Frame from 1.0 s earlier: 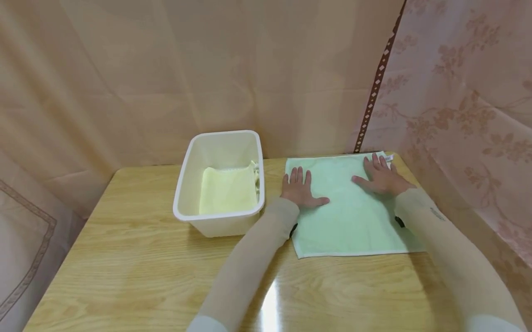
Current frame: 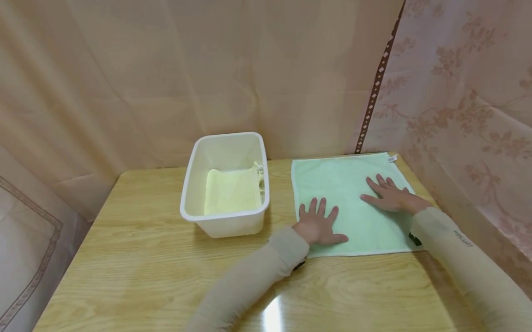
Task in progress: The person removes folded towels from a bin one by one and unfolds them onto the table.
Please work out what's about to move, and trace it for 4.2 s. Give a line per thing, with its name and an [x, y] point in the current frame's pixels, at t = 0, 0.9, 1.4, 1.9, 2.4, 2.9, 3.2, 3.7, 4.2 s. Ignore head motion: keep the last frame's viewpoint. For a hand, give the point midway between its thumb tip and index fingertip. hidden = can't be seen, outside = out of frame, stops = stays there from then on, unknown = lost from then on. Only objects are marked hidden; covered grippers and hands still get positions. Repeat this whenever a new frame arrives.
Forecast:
light green towel: [354, 203] [364, 203] [364, 201] [368, 205] stops
right hand: [365, 186] [376, 186] [374, 188] [364, 174] [332, 177] [289, 182] [270, 180] [267, 177] [265, 178]

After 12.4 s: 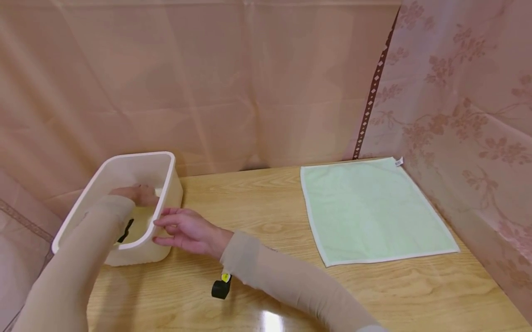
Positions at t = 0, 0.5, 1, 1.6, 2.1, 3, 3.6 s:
pale yellow towel: [139, 221] [140, 216] [140, 214] [138, 207] [136, 197] [125, 157] hidden
left hand: [161, 201] [160, 196] [159, 192] [155, 181] [149, 174] [127, 133] unknown

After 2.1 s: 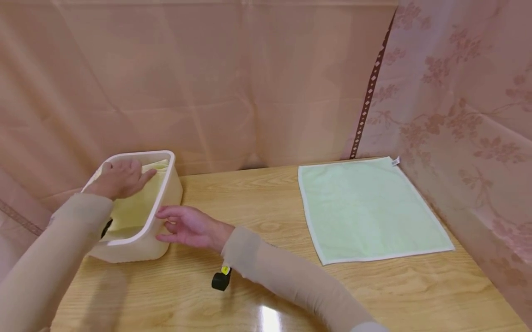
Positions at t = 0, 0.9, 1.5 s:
pale yellow towel: [133, 197] [121, 158] hidden
left hand: [146, 174] [123, 133] unknown

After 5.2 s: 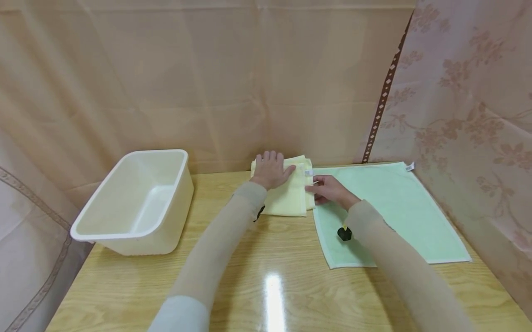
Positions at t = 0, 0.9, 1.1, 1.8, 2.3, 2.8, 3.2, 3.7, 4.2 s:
left hand: [287, 165] [286, 166] [286, 165] [288, 168] [298, 180] [304, 198] [304, 199] [304, 197] [303, 195]

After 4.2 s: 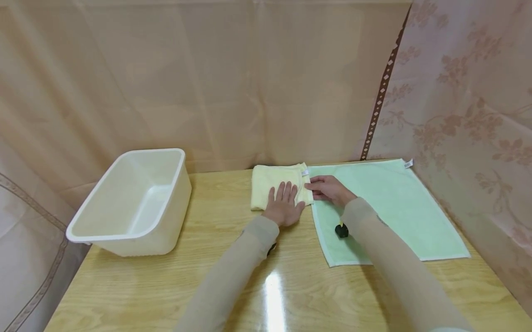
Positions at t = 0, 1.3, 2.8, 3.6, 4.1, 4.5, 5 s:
pale yellow towel: [281, 187] [281, 187] [280, 184] [268, 183] [263, 186] [259, 186] [257, 187]
left hand: [300, 193] [299, 171] [295, 183] [259, 167] [232, 174] [213, 183] [204, 191]
right hand: [307, 183] [305, 172] [293, 163] [261, 151] [241, 158] [228, 166] [226, 171]

